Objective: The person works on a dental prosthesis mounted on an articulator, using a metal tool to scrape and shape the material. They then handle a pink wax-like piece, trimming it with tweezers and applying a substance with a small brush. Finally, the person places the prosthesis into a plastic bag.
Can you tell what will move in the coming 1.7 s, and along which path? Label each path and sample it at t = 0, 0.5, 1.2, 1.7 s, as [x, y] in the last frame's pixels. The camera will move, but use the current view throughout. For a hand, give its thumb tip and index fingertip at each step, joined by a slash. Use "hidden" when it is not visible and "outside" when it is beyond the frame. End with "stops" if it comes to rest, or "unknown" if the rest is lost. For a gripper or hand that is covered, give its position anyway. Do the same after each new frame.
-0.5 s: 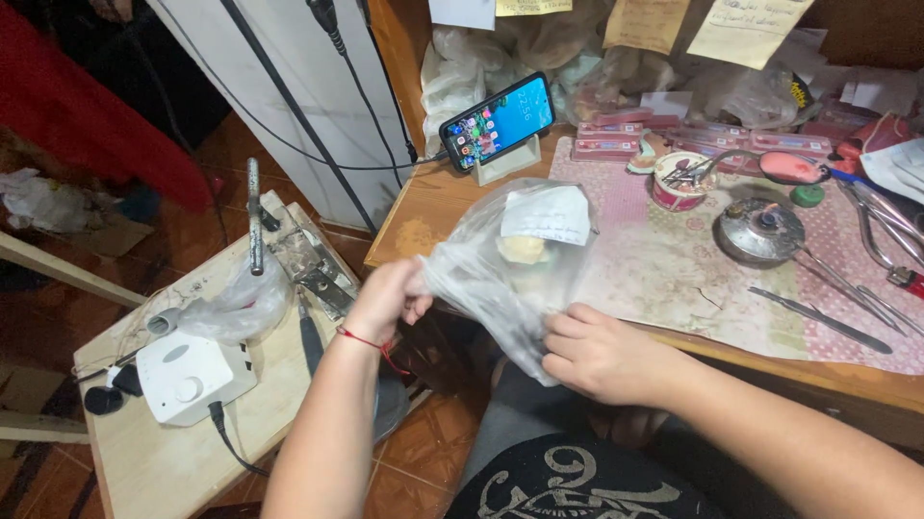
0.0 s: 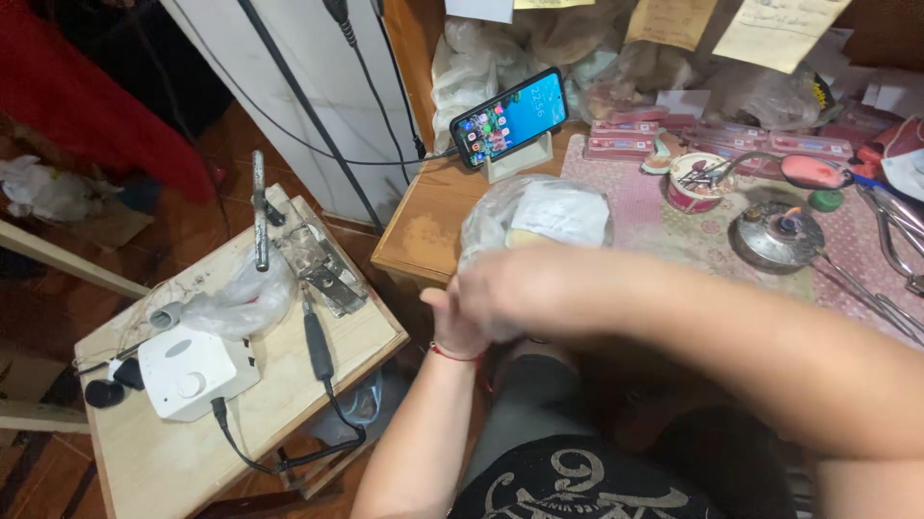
clear plastic bag with dental model and paper note: [534, 231] [523, 250] [511, 262] [508, 257]
left hand: [420, 282]/[497, 260] [484, 231]/[459, 242] [461, 247]/[449, 261] [460, 239]/[438, 249]
right hand: [491, 317]/[490, 317] [477, 214]/[473, 207] [462, 241]/[447, 219] [488, 251]/[461, 231]

